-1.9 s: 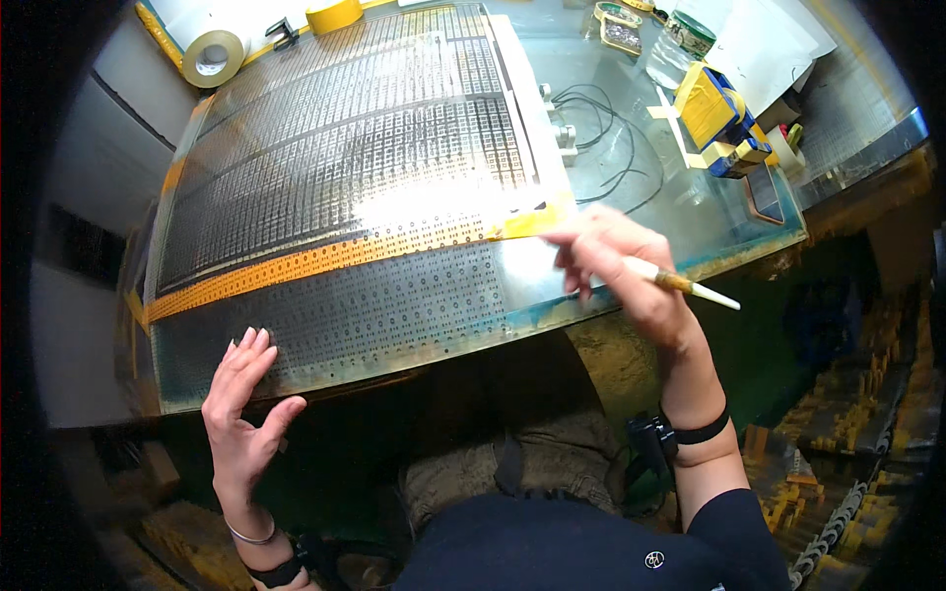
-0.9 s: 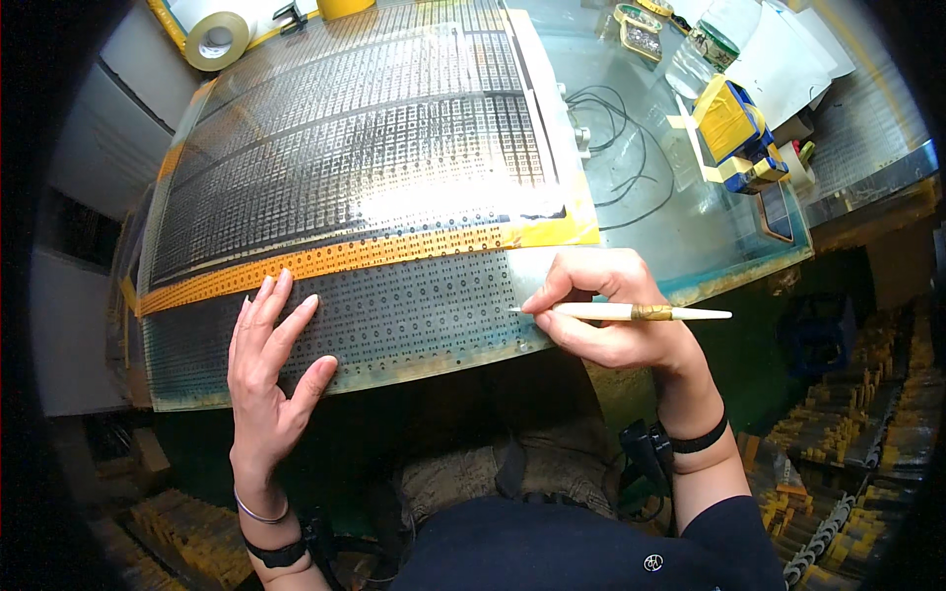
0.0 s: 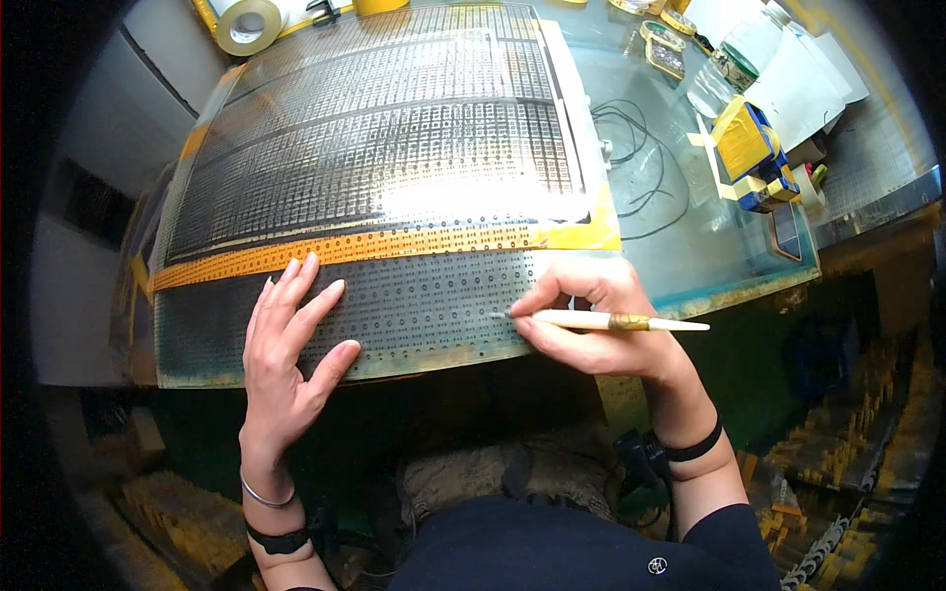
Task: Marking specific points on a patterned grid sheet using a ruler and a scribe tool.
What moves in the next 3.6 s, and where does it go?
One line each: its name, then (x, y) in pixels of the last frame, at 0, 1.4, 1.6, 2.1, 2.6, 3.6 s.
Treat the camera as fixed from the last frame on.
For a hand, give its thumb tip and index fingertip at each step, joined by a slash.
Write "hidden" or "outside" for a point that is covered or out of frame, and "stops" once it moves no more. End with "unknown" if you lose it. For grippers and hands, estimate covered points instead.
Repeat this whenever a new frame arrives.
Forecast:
white scribe knife with tape band: (603, 321) (685, 251) (676, 259) (677, 258) (676, 258) (620, 318)
transparent patterned film sheet: (362, 210) (347, 211) (351, 211) (337, 210) (276, 230) (424, 193)
left hand: (352, 342)/(335, 286) (219, 417)/(203, 432) (267, 454)/(249, 458) (200, 390)/(220, 390) (186, 400)/(188, 370) (279, 418)/(275, 390)
right hand: (524, 327)/(528, 314) (637, 197)/(620, 188) (623, 208)/(612, 194) (628, 215)/(617, 202) (627, 214)/(619, 202) (550, 274)/(514, 260)

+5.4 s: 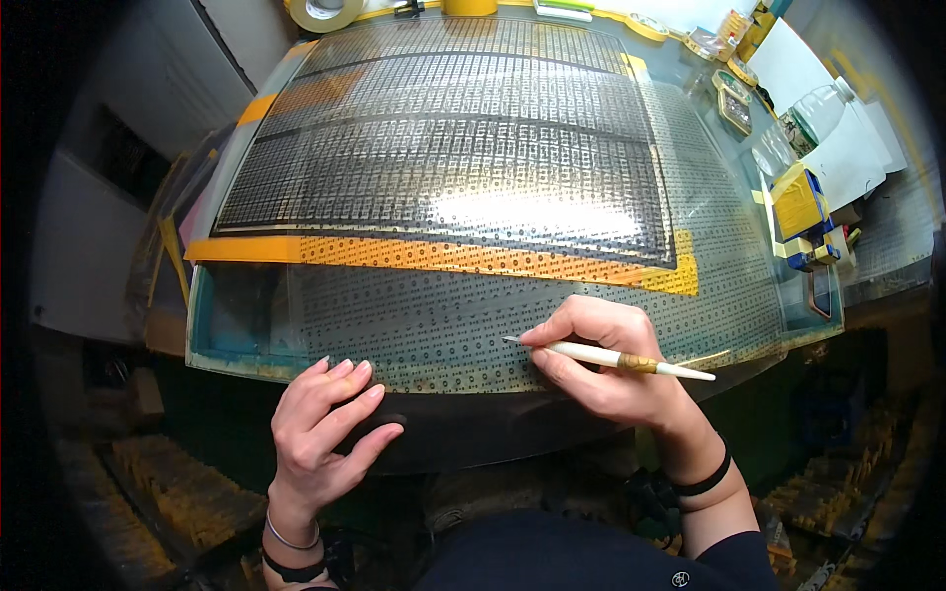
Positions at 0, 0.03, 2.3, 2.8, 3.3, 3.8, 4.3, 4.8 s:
white scribe knife with tape band: (609, 358) (609, 359) (606, 354) (608, 352) (607, 353) (622, 281) (553, 498) (550, 346)
transparent patterned film sheet: (517, 244) (517, 244) (517, 244) (517, 244) (517, 244) (509, 219) (502, 237) (478, 252)
right hand: (542, 355)/(535, 343) (543, 354)/(535, 342) (538, 356)/(528, 341) (536, 355)/(529, 343) (537, 353)/(529, 340) (575, 243)/(580, 210) (486, 528)/(453, 507) (508, 319)/(505, 272)

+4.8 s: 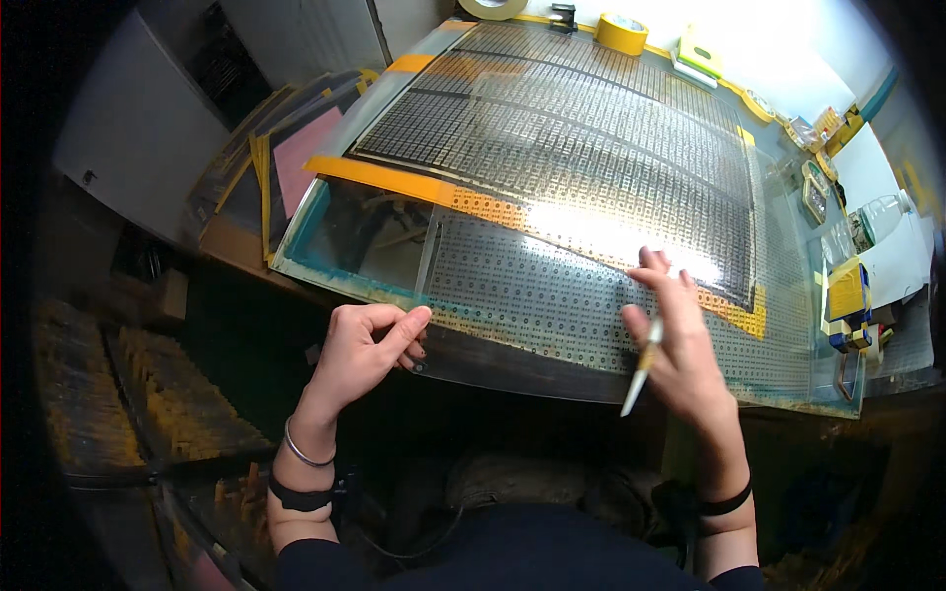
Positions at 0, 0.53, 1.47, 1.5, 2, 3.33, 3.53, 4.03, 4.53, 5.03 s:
white scribe knife with tape band: (650, 346) (721, 412) (636, 458) (664, 440) (680, 323) (657, 338) (657, 334) (721, 302) (654, 455) (815, 386)
transparent patterned film sheet: (621, 251) (615, 252) (645, 259) (643, 261) (638, 250) (627, 250) (627, 250) (641, 259) (658, 261) (662, 262)
left hand: (423, 313)/(418, 339) (422, 329)/(426, 358) (448, 357)/(442, 380) (450, 371)/(437, 395) (478, 349)/(482, 301) unknown
right hand: (623, 315)/(632, 276) (683, 374)/(650, 370) (585, 474)/(545, 452) (611, 452)/(564, 433) (625, 302)/(619, 294) (605, 320)/(596, 307) (604, 319)/(597, 308) (698, 256)/(702, 236) (595, 480)/(562, 459) (814, 341)/(797, 336)

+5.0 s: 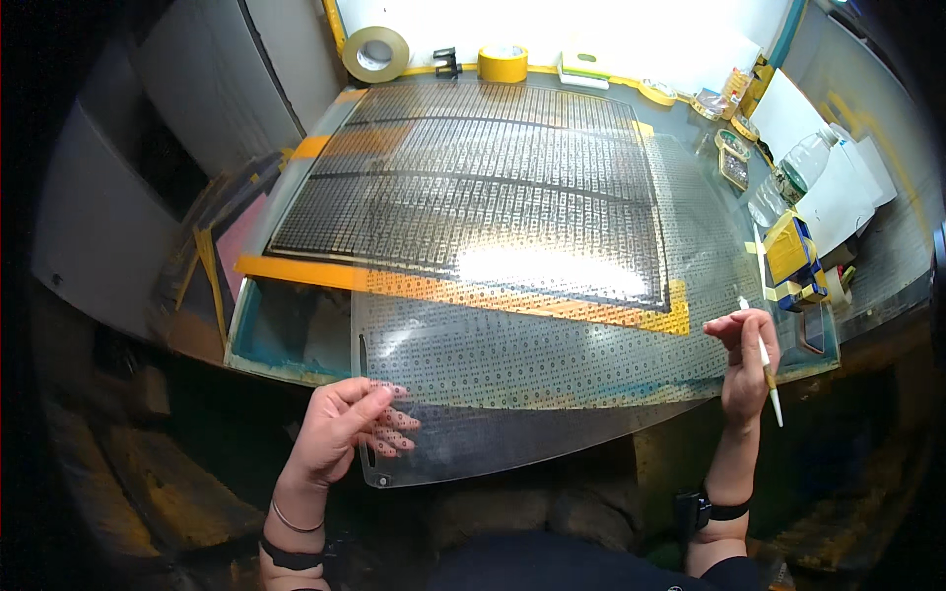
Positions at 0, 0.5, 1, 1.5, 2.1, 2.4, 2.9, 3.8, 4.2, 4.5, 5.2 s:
white scribe knife with tape band: (766, 362) (784, 381) (781, 358) (751, 344) (746, 352) (748, 353) (749, 353) (770, 372) (661, 374) (637, 366) (632, 375)
transparent patterned film sheet: (562, 288) (516, 272) (457, 260) (502, 279) (515, 320) (520, 317) (519, 313) (503, 309) (511, 309) (505, 308) (496, 308)
left hand: (379, 388)/(400, 393) (292, 379)/(306, 354) (244, 395)/(257, 371) (219, 399)/(221, 378) (223, 396)/(229, 375) (224, 395)/(230, 374) (222, 398)/(227, 376) (441, 446)/(418, 352) (452, 453)/(437, 373) (452, 456)/(436, 375) unknown
right hand: (754, 317)/(733, 318) (784, 338)/(768, 328) (770, 320)/(764, 309) (719, 310)/(717, 297) (705, 322)/(705, 316) (706, 319)/(709, 315) (709, 319)/(711, 314) (767, 333)/(727, 300) (601, 372)/(589, 364) (571, 362)/(570, 355) (571, 370)/(568, 364)

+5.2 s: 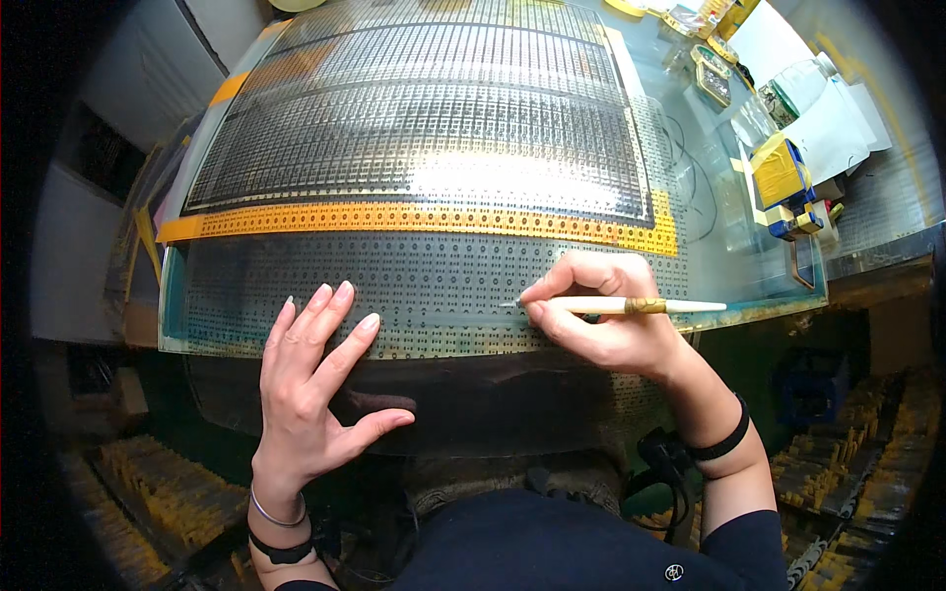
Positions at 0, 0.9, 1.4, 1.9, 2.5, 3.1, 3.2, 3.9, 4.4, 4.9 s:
white scribe knife with tape band: (615, 306) (620, 297) (594, 294) (595, 301) (599, 310) (652, 271) (637, 277) (612, 284) (536, 473) (750, 287)
transparent patterned film sheet: (440, 233) (440, 233) (440, 233) (440, 233) (440, 233) (447, 226) (450, 229) (445, 228) (439, 222) (415, 258)
right hand: (538, 302)/(532, 294) (541, 294)/(539, 291) (516, 299)/(515, 291) (516, 305)/(515, 296) (519, 315)/(520, 309) (568, 257)/(570, 257) (560, 266)/(562, 260) (531, 289)/(532, 287) (470, 497)/(464, 458) (726, 236)/(689, 240)

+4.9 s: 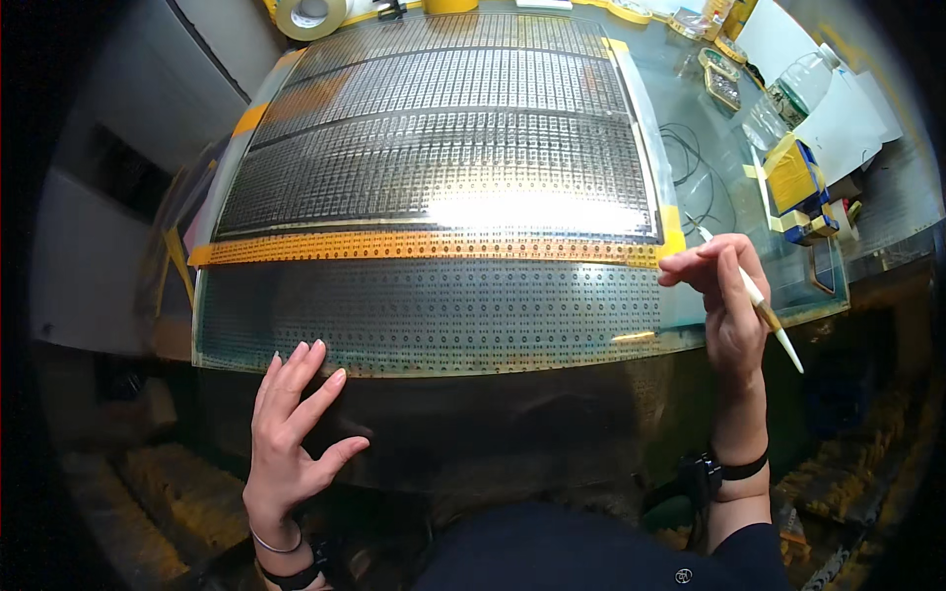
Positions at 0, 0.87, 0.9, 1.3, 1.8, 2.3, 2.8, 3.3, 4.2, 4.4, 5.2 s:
white scribe knife with tape band: (757, 298) (675, 326) (645, 329) (617, 434) (771, 287) (758, 299) (727, 335) (770, 362) (739, 347) (684, 342) (568, 340)
transparent patterned film sheet: (429, 284) (427, 288) (428, 289) (423, 292) (430, 297) (470, 295) (463, 269) (443, 270) (458, 304) (469, 303) (492, 298)
left hand: (365, 447)/(339, 374) (382, 435)/(366, 375) (387, 435)/(371, 375) (395, 437)/(381, 372) (366, 434)/(344, 374) (333, 407)/(318, 356) (315, 366)/(307, 321) (313, 373)/(302, 329) (432, 419)/(411, 349) (448, 444)/(441, 379) (404, 434)/(378, 364)
right hand: (731, 248)/(695, 254) (626, 265)/(611, 235) (586, 275)/(577, 241) (537, 453)/(521, 454) (744, 237)/(726, 239) (728, 240)/(705, 245) (676, 296)/(669, 280) (741, 341)/(702, 346) (702, 310)/(682, 284) (640, 321)/(633, 302) (496, 333)/(492, 317)

